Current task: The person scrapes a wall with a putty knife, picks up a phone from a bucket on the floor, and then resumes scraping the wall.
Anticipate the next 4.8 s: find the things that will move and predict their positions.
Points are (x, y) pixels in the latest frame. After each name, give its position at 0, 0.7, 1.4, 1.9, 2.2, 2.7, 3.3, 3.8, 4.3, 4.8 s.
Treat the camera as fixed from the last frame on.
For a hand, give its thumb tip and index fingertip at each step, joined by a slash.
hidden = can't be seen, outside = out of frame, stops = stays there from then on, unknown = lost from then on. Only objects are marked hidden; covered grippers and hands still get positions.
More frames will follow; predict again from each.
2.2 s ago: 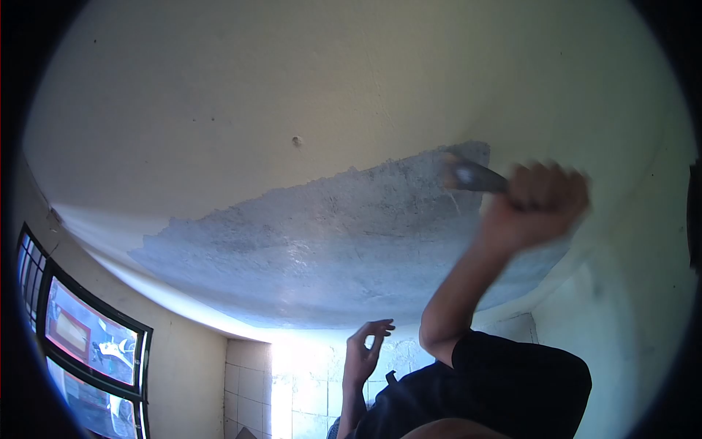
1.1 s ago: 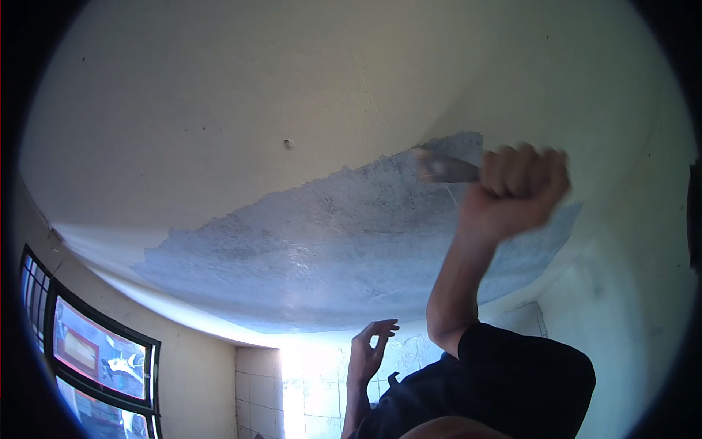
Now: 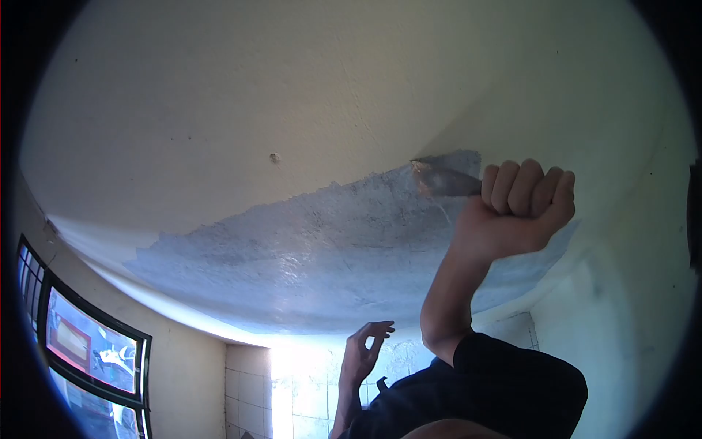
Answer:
metal putty knife: (465, 185) (430, 189) (398, 197) (473, 212) (469, 211) (426, 209) (328, 218) (390, 232) (408, 250) (385, 265)
left hand: (386, 330)/(390, 324) (385, 333)/(390, 322) (382, 337)/(387, 328) (375, 338)/(380, 329) (375, 336)/(380, 327) (374, 341)/(379, 334) (376, 349)/(380, 342) (353, 372)/(358, 363) (362, 369)/(367, 359) (371, 373)/(375, 364)
right hand: (580, 184)/(547, 218) (533, 169)/(503, 209) (508, 172)/(477, 210) (580, 240)/(541, 263) (575, 238)/(535, 267) (541, 219)/(500, 257) (374, 164)/(377, 203) (492, 225)/(456, 267) (521, 265)/(478, 298) (438, 234)/(438, 274)

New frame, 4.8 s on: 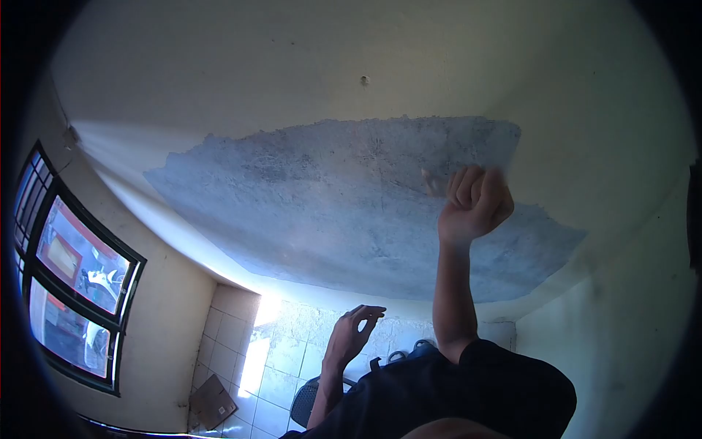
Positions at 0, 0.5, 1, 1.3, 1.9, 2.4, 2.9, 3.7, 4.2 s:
metal putty knife: (440, 188) (453, 322) (431, 281) (433, 300) (426, 169) (423, 159) (413, 167) (411, 178) (416, 164)
left hand: (377, 318)/(382, 311) (405, 333)/(413, 321) (427, 288)/(424, 259) (434, 300)/(431, 279) (433, 183)/(423, 149) (435, 170)/(420, 141) (426, 178)/(408, 147) (424, 185)/(409, 154) (428, 175)/(412, 144)
right hand: (489, 170)/(480, 208) (438, 313)/(445, 319) (407, 326)/(419, 294) (434, 342)/(437, 295) (506, 335)/(516, 300) (523, 317)/(530, 287) (509, 325)/(508, 298) (502, 330)/(501, 306) (487, 328)/(482, 305)

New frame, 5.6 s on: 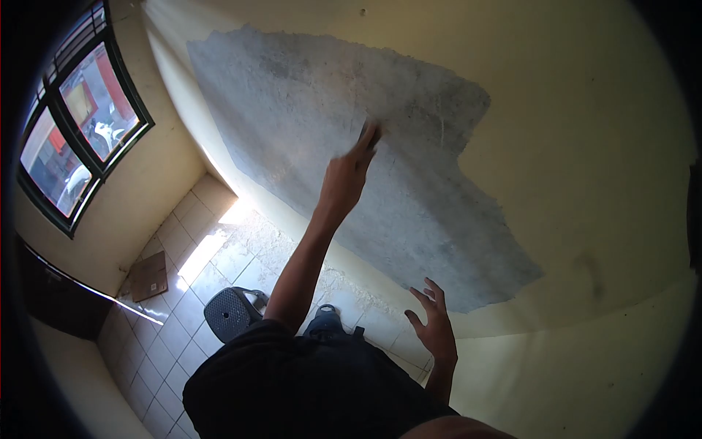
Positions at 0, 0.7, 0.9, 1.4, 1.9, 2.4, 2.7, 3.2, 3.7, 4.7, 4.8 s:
metal putty knife: (369, 142) (383, 77) (379, 75) (347, 44) (346, 87) (354, 76) (356, 65) (354, 66) (359, 68) (371, 190) (363, 181)
left hand: (372, 152)/(371, 126) (392, 90)/(391, 62) (386, 90)/(383, 59) (350, 55)/(351, 30) (350, 94)/(353, 68) (359, 89)/(356, 59) (360, 75)/(360, 47) (356, 79)/(355, 52) (366, 78)/(359, 47) (357, 198)/(371, 170) (350, 191)/(362, 160)
right hand: (406, 313)/(413, 290) (398, 302)/(403, 277) (391, 303)/(395, 280) (360, 271)/(364, 247) (348, 264)/(352, 240) (340, 263)/(343, 240) (346, 263)/(348, 239) (339, 260)/(341, 237) (335, 264)/(336, 242) (352, 217)/(393, 179) (338, 216)/(374, 168)

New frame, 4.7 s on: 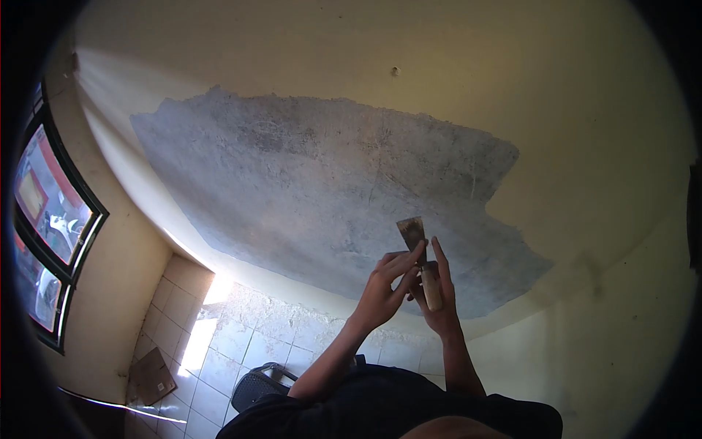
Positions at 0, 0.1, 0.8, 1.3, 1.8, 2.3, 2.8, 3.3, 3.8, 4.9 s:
metal putty knife: (422, 260) (417, 255) (427, 156) (421, 143) (421, 146) (413, 139) (421, 145) (405, 139) (409, 137) (279, 124)
left hand: (416, 273)/(422, 243) (408, 269)/(412, 237) (363, 198)/(360, 159) (347, 209)/(347, 174) (344, 213)/(339, 177) (339, 216)/(333, 182) (345, 223)/(332, 185) (358, 227)/(336, 184) (361, 228)/(337, 183) (350, 245)/(337, 208)
right hand: (406, 288)/(435, 241) (399, 294)/(422, 239) (439, 175)/(427, 149) (432, 161)/(416, 133) (434, 162)/(417, 133) (427, 158)/(410, 130) (429, 160)/(422, 136) (415, 156)/(404, 132) (420, 156)/(408, 130) (289, 134)/(278, 121)

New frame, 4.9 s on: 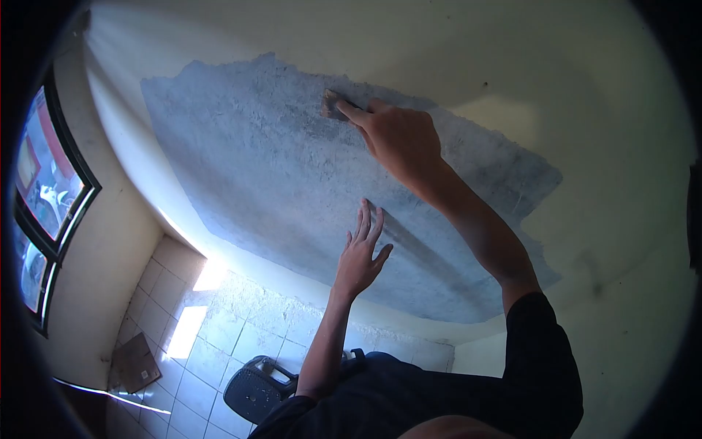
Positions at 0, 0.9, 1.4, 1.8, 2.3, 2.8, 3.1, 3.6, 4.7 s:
metal putty knife: (347, 111) (436, 126) (371, 107) (319, 200) (393, 315) (424, 386) (416, 364) (425, 416) (499, 375)
left hand: (391, 247)/(383, 208) (411, 259)/(380, 213) (413, 266)/(379, 215) (393, 268)/(383, 226) (327, 336)/(302, 252) (380, 421)/(343, 361) outside unknown
right hand: (358, 124)/(345, 107) (452, 145)/(436, 118) (388, 122)/(379, 102) (336, 198)/(335, 199) (393, 319)/(391, 311) (422, 387)/(419, 389) (413, 366)/(413, 362) (422, 418)/(423, 412) (490, 381)/(513, 366)

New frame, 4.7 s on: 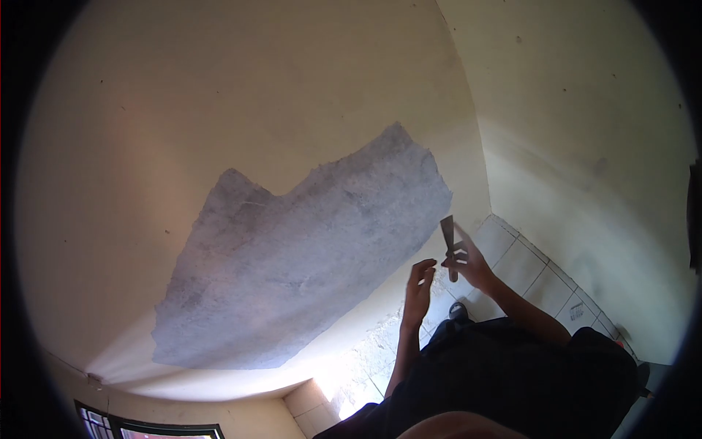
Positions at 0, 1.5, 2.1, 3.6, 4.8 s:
metal putty knife: (451, 248) (412, 143) (409, 141) (413, 143) (405, 140)
left hand: (430, 269)/(432, 261) (418, 150)/(433, 153) (414, 149)/(422, 148) stops
right hand: (447, 263)/(456, 226) (405, 134)/(404, 150) (401, 131)/(400, 148) (404, 137)/(407, 152) (396, 133)/(402, 148)

